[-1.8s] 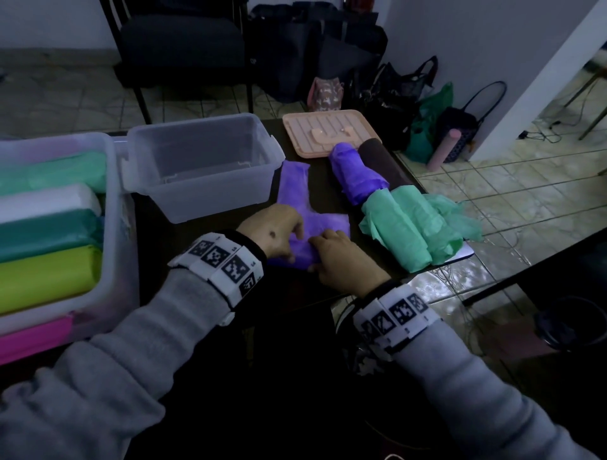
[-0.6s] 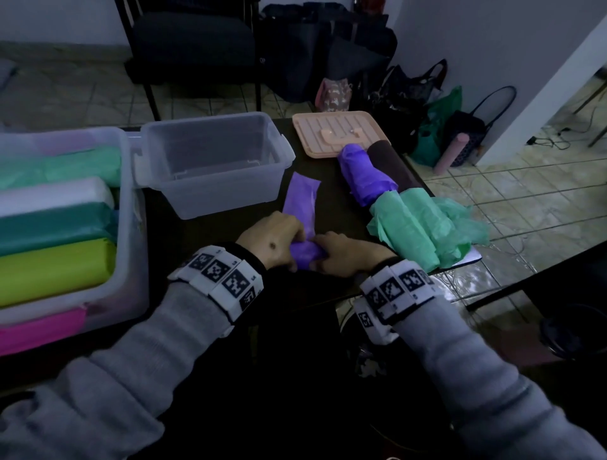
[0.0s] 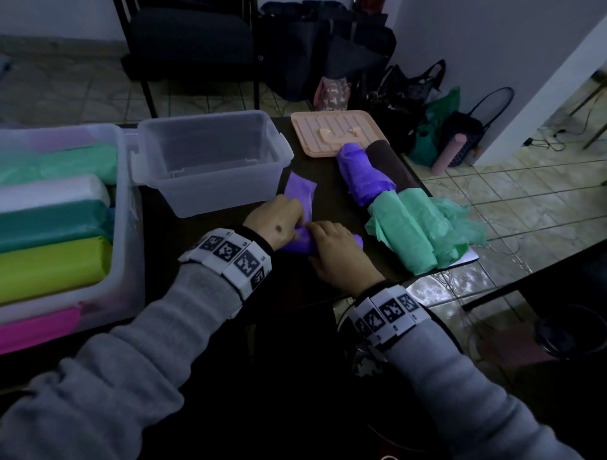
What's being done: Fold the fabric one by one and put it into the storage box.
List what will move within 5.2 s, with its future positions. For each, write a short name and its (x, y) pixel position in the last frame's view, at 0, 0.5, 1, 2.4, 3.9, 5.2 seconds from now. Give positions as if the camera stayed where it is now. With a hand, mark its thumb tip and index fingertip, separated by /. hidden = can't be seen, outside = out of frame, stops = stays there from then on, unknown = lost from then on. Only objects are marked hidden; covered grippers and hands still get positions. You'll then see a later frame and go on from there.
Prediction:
purple fabric roll: (305, 239) (300, 252) (297, 247) (285, 244) (219, 169) (215, 202)
small clear plastic storage box: (212, 162) (212, 162) (212, 162) (212, 162) (221, 168) (227, 172)
left hand: (299, 233)/(302, 218) (288, 273)/(296, 243) (288, 263)/(295, 237) (276, 244)/(284, 226) (182, 222)/(173, 203) (176, 229)/(167, 214)
right hand: (309, 255)/(305, 221) (294, 277)/(302, 233) (293, 266)/(297, 237) (279, 262)/(285, 244) (216, 193)/(214, 162) (246, 154)/(248, 122)

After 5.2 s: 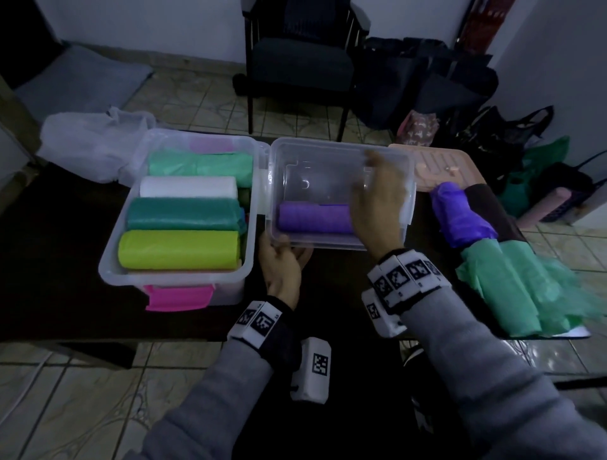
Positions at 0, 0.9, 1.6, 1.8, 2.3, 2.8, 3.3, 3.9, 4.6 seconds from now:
mint green fabric roll: (498, 286) (498, 286) (501, 270) (503, 276) (449, 284) (465, 244) (444, 274) (439, 291) (470, 280)
small clear plastic storage box: (337, 193) (327, 185) stops
left hand: (282, 235)/(275, 220) (280, 193)/(270, 198) (388, 289)/(369, 261) (390, 292)/(371, 263) (389, 293)/(371, 262) (390, 257)/(379, 246) (422, 272)/(411, 280) (416, 266)/(402, 261) (483, 196)/(460, 181)
right hand: (363, 181)/(371, 153) (393, 184)/(387, 186) (493, 257)/(515, 251) (489, 264)/(506, 265) (431, 285)/(446, 262) (445, 231)/(445, 236) (436, 264)/(439, 270) (445, 300)/(419, 269) (448, 320)/(434, 288)

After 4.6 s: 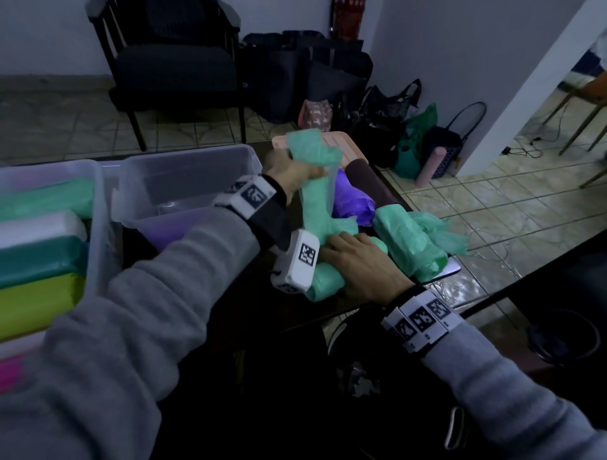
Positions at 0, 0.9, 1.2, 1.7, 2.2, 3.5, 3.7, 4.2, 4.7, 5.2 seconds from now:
mint green fabric roll: (327, 256) (317, 270) (312, 271) (311, 272) (312, 267) (306, 266) (303, 274) (300, 264) (296, 272) (293, 267)
left hand: (336, 173)/(319, 163) (312, 251)/(312, 242) (304, 257)/(313, 238) (301, 261)/(306, 240) (303, 299)/(312, 264) (289, 284)/(300, 254) (289, 286)/(296, 262) (288, 283)/(294, 252) (280, 281)/(287, 259) (277, 285)/(286, 253)
right hand: (341, 293)/(325, 268) (320, 299)/(305, 265) (314, 302)/(298, 264) (313, 307)/(306, 275) (310, 278)/(307, 261) (301, 288)/(312, 248) (301, 292)/(305, 260) (300, 267)/(303, 252) (297, 304)/(295, 266) (293, 271)/(290, 251)

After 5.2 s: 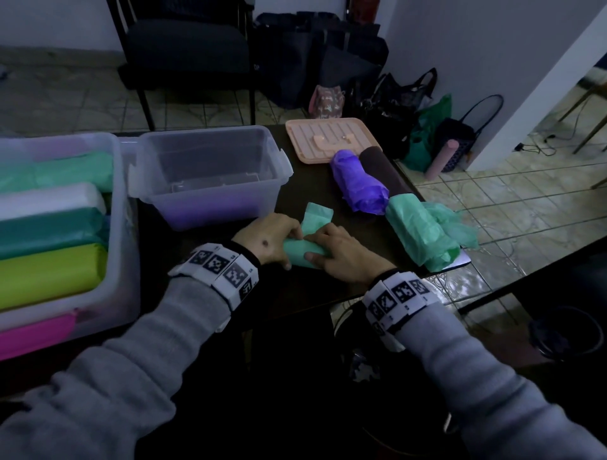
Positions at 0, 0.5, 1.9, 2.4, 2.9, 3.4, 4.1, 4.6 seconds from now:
mint green fabric roll: (306, 250) (302, 259) (289, 255) (284, 247) (210, 167) (198, 186) (198, 185) (210, 184)
small clear plastic storage box: (211, 175) (211, 175) (211, 175) (209, 175) (212, 174) (201, 178) (196, 175) (192, 168)
left hand: (289, 268)/(299, 236) (286, 265)/(292, 250) (281, 240)/(262, 218) (176, 192)/(162, 189) (180, 228)/(157, 212) (185, 237)/(153, 212) (183, 235)/(153, 213) (176, 216)/(154, 203)
right hand: (305, 255)/(303, 235) (298, 278)/(300, 252) (293, 276)/(299, 245) (287, 264)/(287, 224) (215, 191)/(214, 155) (202, 197)/(199, 167) (209, 191)/(195, 168) (283, 182)/(293, 158)

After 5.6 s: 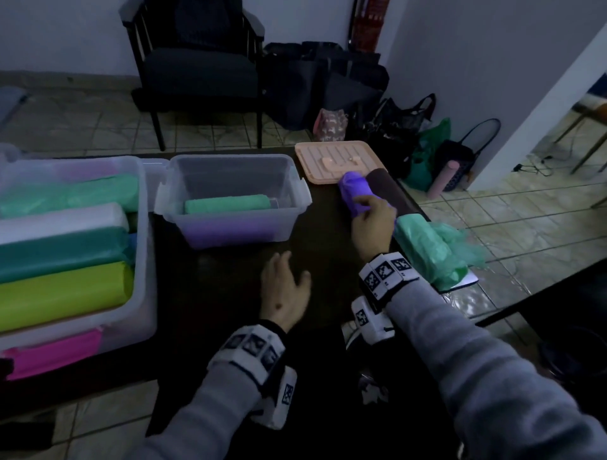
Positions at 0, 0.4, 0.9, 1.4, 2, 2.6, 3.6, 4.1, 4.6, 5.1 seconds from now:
mint green fabric roll: (436, 249) (435, 246) (395, 255) (343, 269) (360, 241) (354, 247) (342, 263) stops
left hand: (305, 268)/(286, 247) (327, 289)/(312, 261) (323, 285)/(311, 262) (322, 252)/(298, 250) (356, 194)/(347, 191) (377, 147)/(335, 130) (333, 261)/(335, 236) (333, 261)/(335, 235) (341, 272)/(336, 262) (333, 272)/(331, 270)
right hand: (370, 214)/(363, 196) (430, 243)/(441, 245) (362, 277)/(383, 254) (335, 306)/(328, 273) (365, 303)/(346, 274) (346, 307)/(332, 271) (338, 318)/(327, 273) (339, 317)/(338, 283) (337, 291)/(337, 263) (332, 295)/(339, 270)

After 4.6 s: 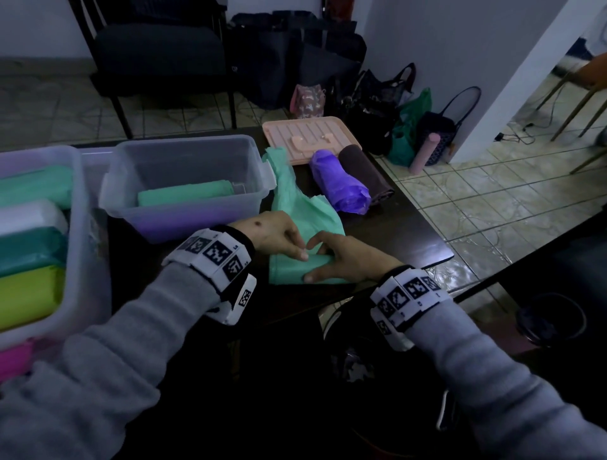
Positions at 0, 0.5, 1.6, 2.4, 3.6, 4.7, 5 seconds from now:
mint green fabric roll: (307, 247) (309, 249) (300, 270) (298, 264) (295, 272) (284, 258) (281, 266)
left hand: (308, 258)/(305, 247) (301, 258)/(300, 255) (289, 295)/(293, 275) (289, 268)/(295, 259) (283, 270)/(287, 252) (268, 278)/(278, 245) (265, 273)/(270, 248)
right hand: (305, 278)/(305, 248) (299, 282)/(307, 256) (296, 306)/(294, 270) (295, 282)/(303, 258) (289, 274)/(291, 270) (281, 281)/(292, 248) (277, 282)/(283, 251)

